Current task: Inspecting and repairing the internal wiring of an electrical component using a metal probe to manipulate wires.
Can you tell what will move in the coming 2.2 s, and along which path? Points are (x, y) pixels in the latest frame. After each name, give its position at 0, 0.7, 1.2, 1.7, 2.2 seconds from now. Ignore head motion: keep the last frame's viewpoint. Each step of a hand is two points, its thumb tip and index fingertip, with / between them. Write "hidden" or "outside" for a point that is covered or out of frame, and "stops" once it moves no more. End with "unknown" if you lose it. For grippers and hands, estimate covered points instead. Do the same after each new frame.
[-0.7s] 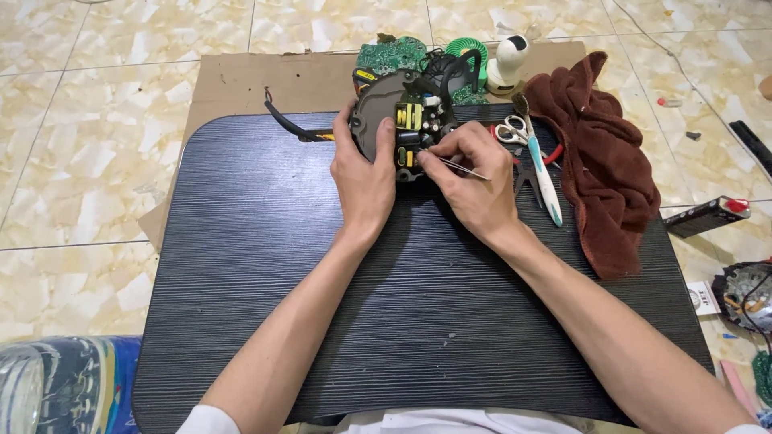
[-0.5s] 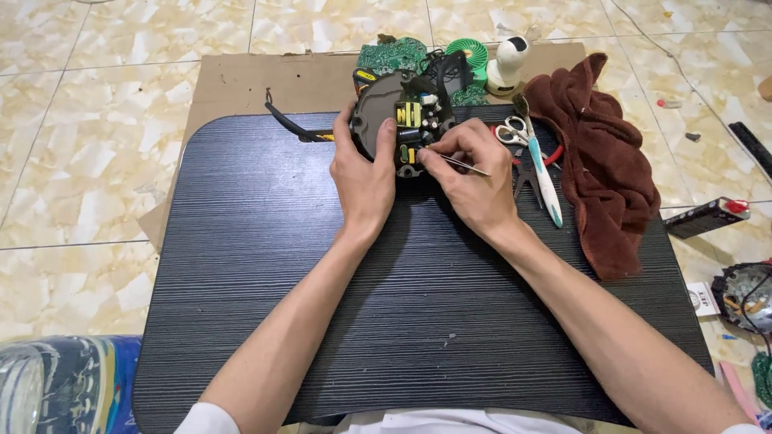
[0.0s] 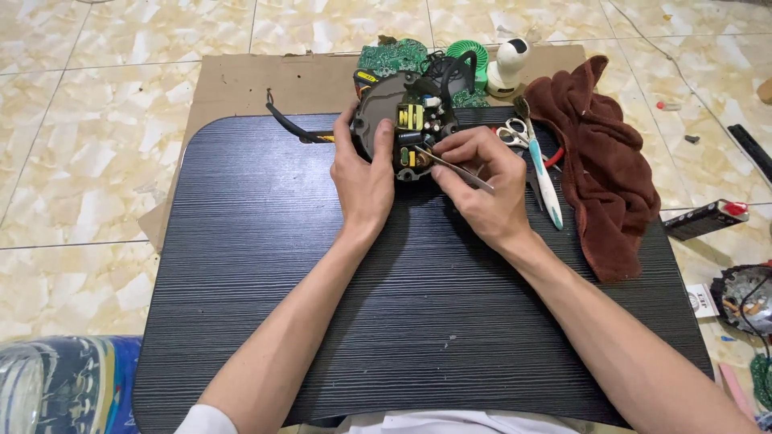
thin metal probe: (456, 169) (463, 172) (462, 179) (462, 174) (472, 154)
left hand: (390, 122)/(357, 103) (368, 119)/(357, 108) (399, 116)/(357, 116) (399, 112)/(371, 94) (397, 114)/(370, 94)

